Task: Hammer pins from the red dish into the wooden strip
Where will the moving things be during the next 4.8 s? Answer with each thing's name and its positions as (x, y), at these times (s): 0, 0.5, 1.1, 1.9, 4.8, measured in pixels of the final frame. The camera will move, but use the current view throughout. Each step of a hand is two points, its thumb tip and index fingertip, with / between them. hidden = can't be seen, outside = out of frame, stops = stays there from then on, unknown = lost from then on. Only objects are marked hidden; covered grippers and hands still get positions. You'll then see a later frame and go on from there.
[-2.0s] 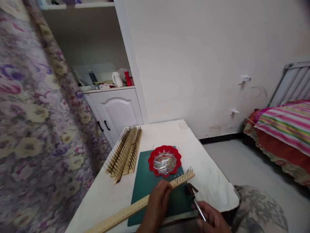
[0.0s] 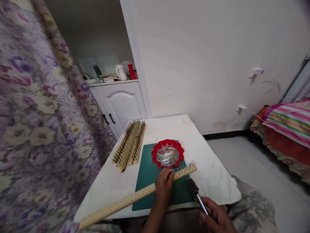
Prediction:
claw hammer with metal shaft: (199, 197) (198, 190) (181, 179) (188, 178) hidden
right hand: (200, 212)/(195, 202) (200, 200)/(195, 196) (181, 185)/(178, 182) (188, 184)/(185, 180) unknown

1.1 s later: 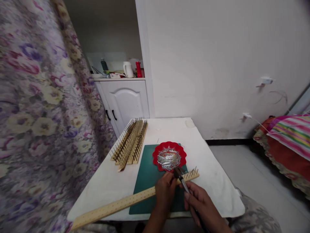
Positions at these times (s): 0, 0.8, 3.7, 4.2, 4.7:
claw hammer with metal shaft: (184, 185) (192, 184) hidden hidden (196, 197)
right hand: (184, 191)/(180, 188) (192, 191)/(188, 187) unknown

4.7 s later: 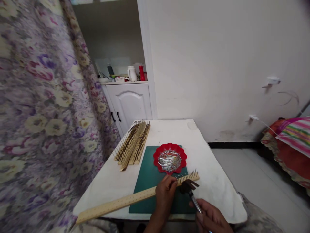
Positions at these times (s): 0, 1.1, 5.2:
claw hammer with metal shaft: (194, 200) (194, 190) hidden
right hand: (197, 211)/(191, 209) (194, 199)/(191, 196) unknown

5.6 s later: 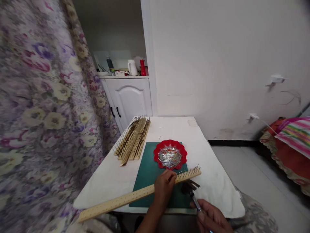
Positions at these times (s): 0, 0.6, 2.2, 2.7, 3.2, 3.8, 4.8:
claw hammer with metal shaft: (195, 201) (185, 183) hidden hidden (192, 202) stops
thin metal pin: hidden hidden hidden hidden (165, 158) (173, 175) (176, 178)
left hand: (174, 177)/(177, 179) (174, 177)/(177, 183) (164, 159)/(166, 159) (168, 158)/(171, 158) (168, 159)/(168, 161) (174, 175)/(172, 175) (175, 178)/(178, 180)
right hand: (197, 209)/(190, 206) (185, 188)/(181, 185) unknown

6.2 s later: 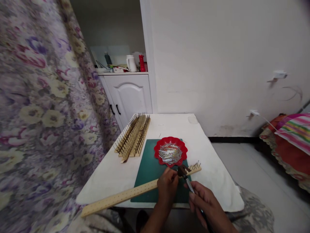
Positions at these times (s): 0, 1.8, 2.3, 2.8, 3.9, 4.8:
claw hammer with metal shaft: (189, 184) hidden hidden (197, 197) (198, 198) (186, 179)
thin metal pin: hidden hidden hidden (173, 162) (177, 172) hidden
left hand: (176, 176)/(179, 179) (165, 154)/(168, 153) (166, 153)/(168, 154) (173, 165)/(172, 164) (176, 171)/(178, 173) (175, 173)/(177, 178)

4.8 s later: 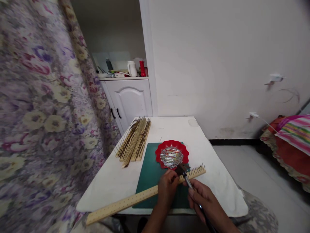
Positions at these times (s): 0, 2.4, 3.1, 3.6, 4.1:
claw hammer with metal shaft: (188, 183) (199, 202) (208, 201) (208, 207) (204, 207)
thin metal pin: hidden (175, 162) (194, 199) (201, 224) hidden
left hand: (178, 177)/(180, 182) (176, 165)/(176, 163) (192, 198)/(189, 197) (199, 222)/(198, 225) unknown
right hand: (188, 187)/(184, 185) (203, 212)/(195, 213) (204, 213)/(202, 204) (205, 224)/(204, 211) (203, 223)/(201, 213)

